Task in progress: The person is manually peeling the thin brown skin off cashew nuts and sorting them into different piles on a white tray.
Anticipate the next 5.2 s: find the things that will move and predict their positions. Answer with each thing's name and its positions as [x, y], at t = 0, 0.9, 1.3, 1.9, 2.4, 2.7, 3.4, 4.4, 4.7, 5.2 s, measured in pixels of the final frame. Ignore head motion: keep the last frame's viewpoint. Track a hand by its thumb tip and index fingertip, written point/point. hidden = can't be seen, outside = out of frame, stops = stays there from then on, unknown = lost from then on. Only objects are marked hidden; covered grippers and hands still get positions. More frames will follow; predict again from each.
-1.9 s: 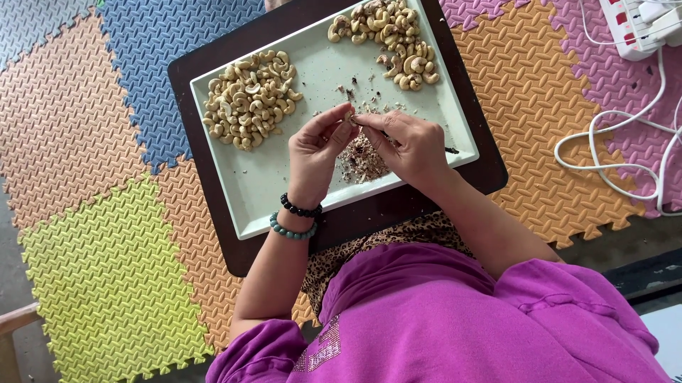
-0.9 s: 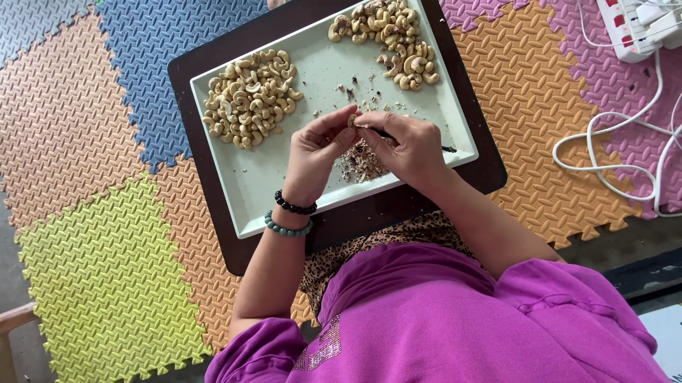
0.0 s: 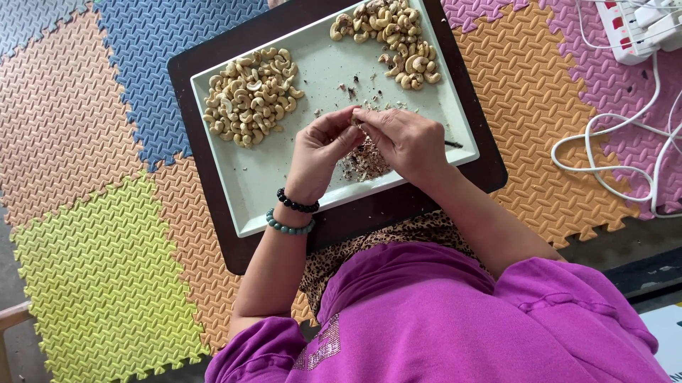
left hand: [356, 130]/[354, 109] [343, 120]/[349, 108] [344, 121]/[349, 108] [347, 118]/[347, 103] [358, 126]/[352, 109] [359, 127]/[353, 110] [362, 129]/[352, 118] [362, 128]/[352, 120] [364, 129]/[355, 123] [360, 126]/[351, 112]
right hand: [365, 123]/[357, 113] [365, 125]/[359, 122] [367, 128]/[362, 128] [367, 121]/[360, 113] stops

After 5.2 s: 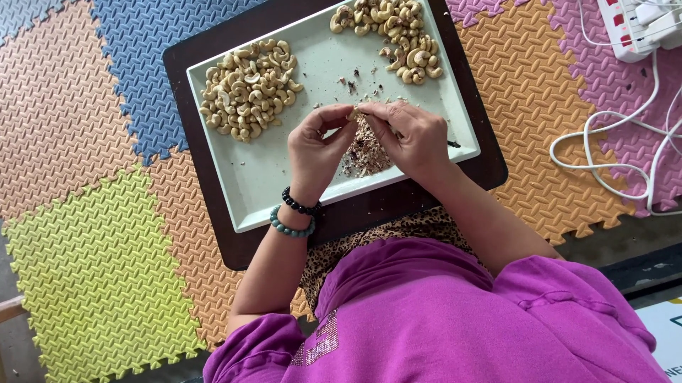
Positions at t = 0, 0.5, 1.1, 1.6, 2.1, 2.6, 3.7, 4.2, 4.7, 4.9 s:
left hand: [358, 124]/[349, 109] [359, 125]/[344, 105] [354, 122]/[348, 101] [350, 124]/[350, 106] [349, 121]/[351, 112] [346, 119]/[352, 113] [350, 119]/[349, 108] [353, 123]/[352, 117] [344, 115]/[349, 112] [353, 117]/[353, 111]

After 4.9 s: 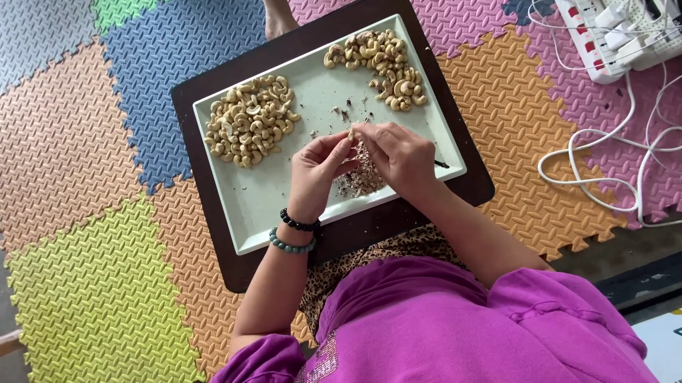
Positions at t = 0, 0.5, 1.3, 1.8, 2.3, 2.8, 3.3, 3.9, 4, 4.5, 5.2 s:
left hand: [348, 141]/[348, 136] [334, 139]/[333, 127] [347, 149]/[339, 127] [349, 150]/[342, 129] [346, 145]/[345, 127] [344, 143]/[347, 129] [353, 153]/[345, 129] [351, 154]/[343, 129] [351, 153]/[343, 128] [350, 145]/[340, 127] [310, 87]/[312, 74]
right hand: [365, 137]/[358, 127] [357, 149]/[350, 144] [356, 146]/[351, 138] [358, 146]/[351, 136] [361, 144]/[355, 132] [361, 143]/[356, 134] [358, 146]/[353, 137] [361, 145]/[353, 141] [360, 147]/[353, 142] [361, 145]/[354, 134] [350, 154]/[345, 149]

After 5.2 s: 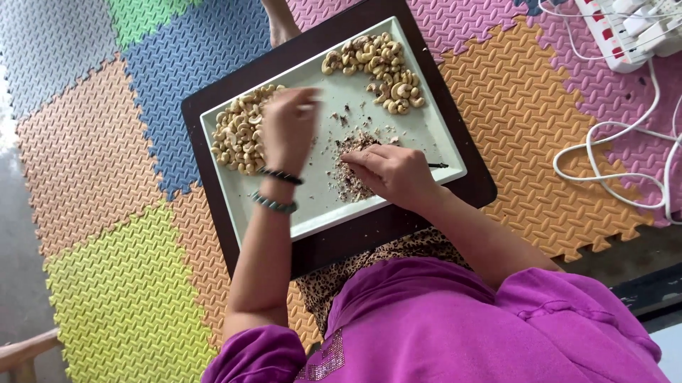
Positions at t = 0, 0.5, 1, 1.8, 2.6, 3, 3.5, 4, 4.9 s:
small black-handled knife: [389, 163] [413, 151] [427, 135] [375, 159] stops
cashew nut: hidden [378, 102] [385, 102] [339, 150] [339, 157] stops
left hand: [315, 101]/[317, 89] [369, 99]/[372, 95] [378, 105]/[381, 97] [333, 153]/[333, 137] [331, 155]/[333, 145] [332, 156]/[333, 145] [335, 157]/[338, 147] [332, 155]/[335, 143] [335, 158]/[339, 147]
right hand: [353, 164]/[349, 159] [387, 137]/[383, 129] [410, 124]/[402, 114] [348, 151]/[342, 142] [350, 161]/[343, 155] [349, 160]/[341, 153] [355, 158]/[343, 150] [351, 159]/[342, 148] [350, 161]/[345, 153]

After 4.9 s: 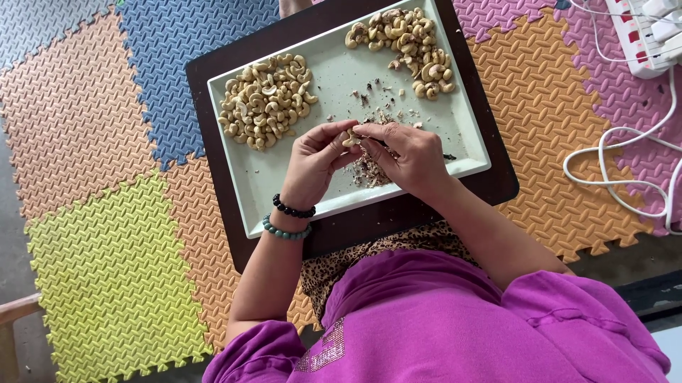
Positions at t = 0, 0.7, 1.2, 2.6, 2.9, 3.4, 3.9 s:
cashew nut: [350, 139] [350, 142] [351, 143] [349, 123] [351, 126] stops
left hand: [345, 135]/[350, 124] [345, 137]/[350, 126] [344, 138]/[349, 126] [342, 133]/[346, 120] [351, 136]/[347, 110] [353, 139]/[344, 123] [354, 140]/[347, 122]

